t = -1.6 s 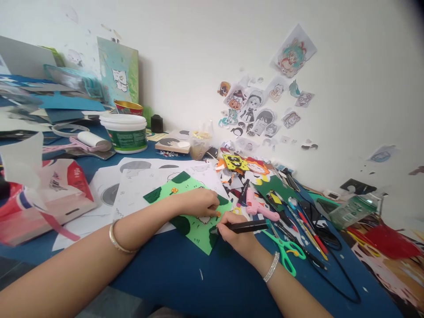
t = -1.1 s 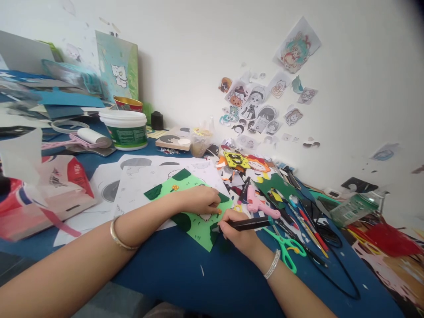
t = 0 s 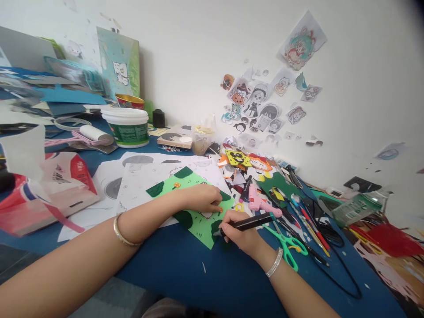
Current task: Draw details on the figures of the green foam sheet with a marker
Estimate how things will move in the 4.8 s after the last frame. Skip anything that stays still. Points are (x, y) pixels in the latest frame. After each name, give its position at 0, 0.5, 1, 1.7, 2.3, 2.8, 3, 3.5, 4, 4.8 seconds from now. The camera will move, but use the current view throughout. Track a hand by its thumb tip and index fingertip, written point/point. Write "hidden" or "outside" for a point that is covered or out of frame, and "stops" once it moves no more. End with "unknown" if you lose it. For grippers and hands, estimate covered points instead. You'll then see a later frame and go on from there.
black marker: (246, 223) (246, 223) (247, 223) (257, 222) (251, 230) (251, 230) (253, 230) (253, 229) (254, 225) (256, 223)
left hand: (220, 209)/(209, 209) (220, 209)/(210, 210) (221, 210)/(210, 210) (216, 201)/(217, 188) (216, 203)/(212, 188) stops
right hand: (223, 225)/(228, 234) (223, 227)/(227, 235) (224, 230)/(227, 236) (232, 215)/(234, 224) (226, 222)/(229, 231) (228, 222)/(229, 230) (228, 221)/(229, 230) (229, 220)/(232, 229) (231, 217)/(234, 227) (235, 215)/(238, 225)

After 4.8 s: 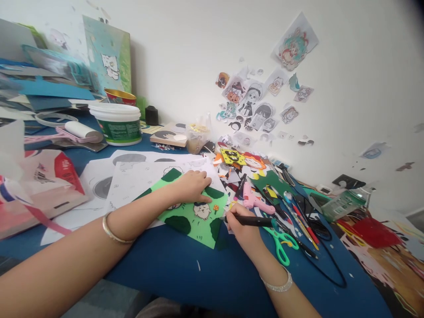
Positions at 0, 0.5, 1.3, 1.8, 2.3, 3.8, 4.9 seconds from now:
right hand: (229, 213)/(232, 222) (232, 213)/(235, 223) (232, 213)/(236, 222) (231, 216)/(235, 225) (231, 217)/(235, 227) (228, 226)/(232, 234) (229, 222)/(233, 232)

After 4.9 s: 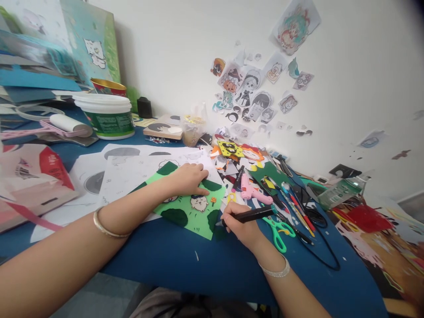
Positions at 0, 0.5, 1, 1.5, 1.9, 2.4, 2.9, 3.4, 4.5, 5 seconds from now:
black marker: (248, 216) (250, 212) (242, 216) (245, 214) (243, 215) (248, 211) (248, 212) (270, 206) (237, 205) (238, 204)
left hand: (209, 194)/(204, 180) (209, 198)/(209, 185) (209, 200)/(210, 186) (210, 200)/(209, 185) (210, 200)/(210, 185) (210, 200)/(209, 185) (210, 200)/(209, 185) (203, 184)/(201, 177) (181, 158)/(176, 155) (186, 140)/(179, 145)
right hand: (226, 214)/(230, 223) (227, 212)/(230, 220) (220, 220)/(223, 228) (222, 217)/(225, 226) (220, 215)/(224, 225) (226, 212)/(229, 222) (225, 211)/(229, 221) (248, 193)/(247, 204) (228, 196)/(230, 185) (228, 195)/(229, 183)

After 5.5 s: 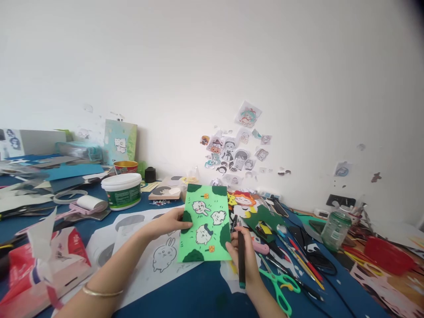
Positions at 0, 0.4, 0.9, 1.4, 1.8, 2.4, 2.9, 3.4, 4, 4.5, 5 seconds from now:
green foam sheet with cartoon figures: (205, 223) (185, 245) (193, 255) (197, 258) (196, 260) (196, 260) (196, 260) (197, 259) (196, 260) (196, 260) (193, 254)
black marker: (241, 254) (251, 252) (221, 274) (223, 281) (224, 281) (224, 280) (224, 283) (223, 282) (224, 279) (228, 274) (242, 257)
left hand: (195, 224)/(199, 217) (185, 222)/(183, 227) (191, 239)/(181, 238) (192, 244)/(185, 240) (192, 245)/(186, 240) (191, 245)/(186, 240) (191, 246)/(186, 240) (192, 245)/(186, 239) (191, 245)/(186, 240) (192, 244)/(184, 241) (193, 229)/(190, 228)
right hand: (228, 241)/(234, 231) (243, 242)/(236, 234) (197, 276)/(202, 273) (201, 277)/(207, 285) (200, 280)/(206, 287) (200, 284)/(205, 290) (199, 287)/(204, 293) (200, 288)/(204, 294) (201, 291)/(205, 296) (207, 283)/(210, 289) (223, 243)/(224, 245)

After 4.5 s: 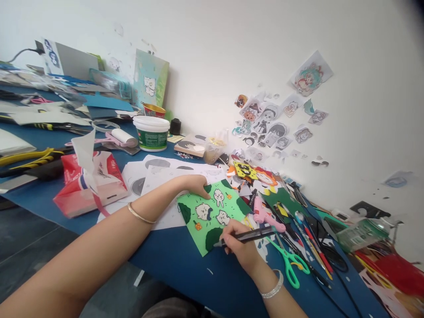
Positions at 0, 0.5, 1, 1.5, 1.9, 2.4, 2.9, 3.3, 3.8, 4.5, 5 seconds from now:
black marker: (247, 236) (265, 227) (258, 240) (256, 241) (256, 242) (255, 245) (263, 245) (257, 245) (259, 244) (262, 241) (263, 240)
left hand: (212, 199)/(203, 194) (215, 186)/(211, 185) (217, 195)/(213, 177) (218, 196)/(211, 182) (217, 196)/(213, 182) (218, 196)/(214, 182) (216, 195)/(212, 184) (218, 199)/(215, 185) stops
right hand: (224, 235)/(228, 241) (246, 209)/(246, 210) (235, 228)/(237, 235) (234, 230)/(235, 236) (234, 231)/(234, 236) (232, 234)/(232, 240) (240, 228)/(242, 236) (235, 230)/(236, 235) (238, 229)/(239, 236) (241, 226)/(243, 234) (242, 225)/(245, 235)

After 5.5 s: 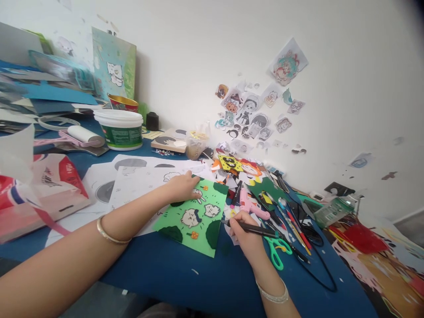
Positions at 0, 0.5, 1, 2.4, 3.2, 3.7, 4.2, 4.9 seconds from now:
black marker: (250, 228) (251, 228) (252, 228) (253, 234) (253, 234) (253, 234) stops
right hand: (231, 219)/(233, 227) (229, 219)/(233, 228) (230, 220)/(234, 230) (230, 225)/(233, 234) (231, 226)/(234, 237) (231, 229)/(235, 239) (231, 229)/(235, 239) (230, 233)/(235, 244)

